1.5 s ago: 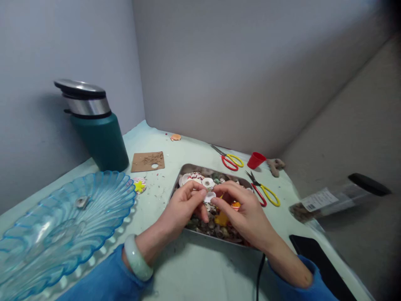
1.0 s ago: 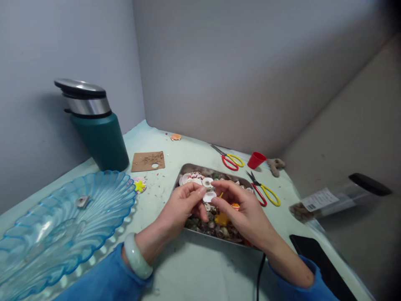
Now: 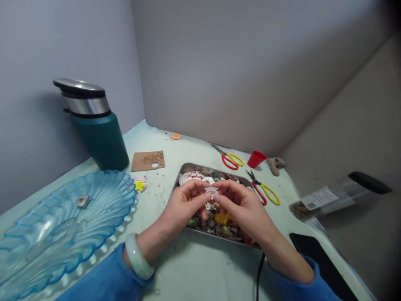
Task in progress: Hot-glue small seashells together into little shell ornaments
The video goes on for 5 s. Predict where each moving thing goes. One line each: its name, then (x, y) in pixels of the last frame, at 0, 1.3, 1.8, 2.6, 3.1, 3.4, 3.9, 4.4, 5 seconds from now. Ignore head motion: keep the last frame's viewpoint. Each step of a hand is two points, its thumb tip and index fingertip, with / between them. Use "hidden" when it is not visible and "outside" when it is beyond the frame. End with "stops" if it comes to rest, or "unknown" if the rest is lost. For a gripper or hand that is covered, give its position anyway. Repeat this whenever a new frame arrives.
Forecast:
yellow hot glue gun: (223, 218) (256, 177) (254, 200) (250, 202) stops
small grey-white seashell piece: (210, 193) (202, 189) (200, 187) (200, 187) (203, 188) (202, 188) (201, 187) (203, 189) (203, 190)
left hand: (214, 194)/(213, 190) (206, 189)/(206, 186) (206, 186)/(205, 187) (206, 185)/(208, 184) (210, 189)/(212, 188) (209, 188)/(211, 188) (208, 186)/(210, 186) (210, 189)/(212, 188) (211, 190)/(212, 191)
right hand: (215, 196)/(212, 189) (258, 201)/(262, 210) (246, 212)/(253, 233) (240, 214)/(250, 230) stops

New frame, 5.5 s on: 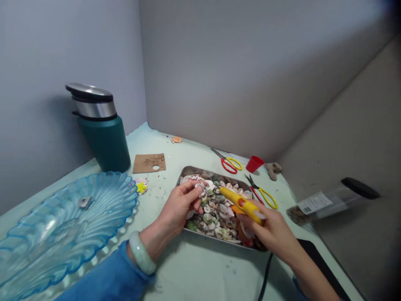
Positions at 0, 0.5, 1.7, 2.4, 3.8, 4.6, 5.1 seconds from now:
yellow hot glue gun: (245, 207) (224, 216) stops
small grey-white seashell piece: (199, 187) (201, 188) (209, 193) stops
left hand: (205, 186)/(208, 187) (208, 189)/(212, 187) (215, 195)/(215, 188) (212, 193)/(213, 188) (211, 193)/(213, 185) (209, 191)/(214, 188) (213, 194)/(214, 185)
right hand: (240, 216)/(238, 207) (223, 201)/(216, 197) (218, 197)/(219, 204) (217, 197)/(217, 194) (218, 196)/(218, 202) (217, 197)/(218, 203) (219, 193)/(220, 199)

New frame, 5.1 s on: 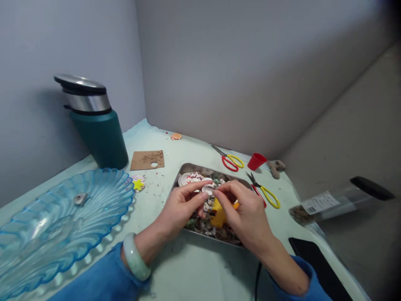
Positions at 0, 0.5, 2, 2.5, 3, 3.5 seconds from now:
left hand: (211, 193)/(213, 183) (214, 194)/(214, 188) (216, 201)/(216, 195) (211, 195)/(212, 187) (213, 196)/(213, 191) (216, 198)/(215, 192)
right hand: (218, 192)/(219, 198) (218, 193)/(215, 193) (219, 196)/(215, 200) (234, 210)/(215, 204) unknown

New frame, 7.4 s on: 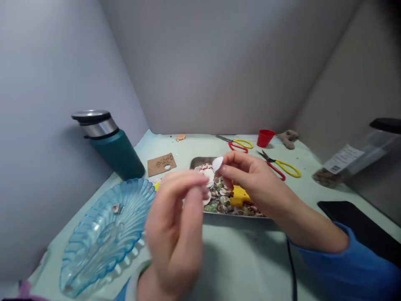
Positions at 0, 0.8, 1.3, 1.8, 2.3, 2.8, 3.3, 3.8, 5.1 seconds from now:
small white oval seashell: (217, 164) (216, 169) (217, 171) (219, 171) (218, 172) (218, 172) (217, 171) stops

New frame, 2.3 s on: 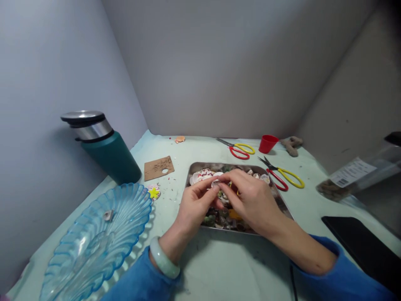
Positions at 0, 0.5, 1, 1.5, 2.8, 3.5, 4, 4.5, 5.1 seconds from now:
small white oval seashell: (217, 183) (217, 184) (216, 182) (216, 183) (217, 180) (216, 185) (219, 184) (219, 185) (243, 182)
left hand: (221, 187)/(222, 177) (220, 187)/(221, 179) (217, 185)/(220, 179) (216, 184)/(219, 179) (214, 184)/(215, 181) (212, 182)/(213, 185) (217, 187)/(220, 183) (219, 188)/(221, 182) (213, 185)/(214, 179)
right hand: (223, 184)/(220, 183) (223, 183)/(222, 187) (224, 184)/(223, 186) (220, 186)/(222, 186) (220, 187)/(216, 183) (221, 187)/(216, 182) (226, 184)/(215, 181) (227, 183)/(217, 180) (244, 188)/(246, 185)

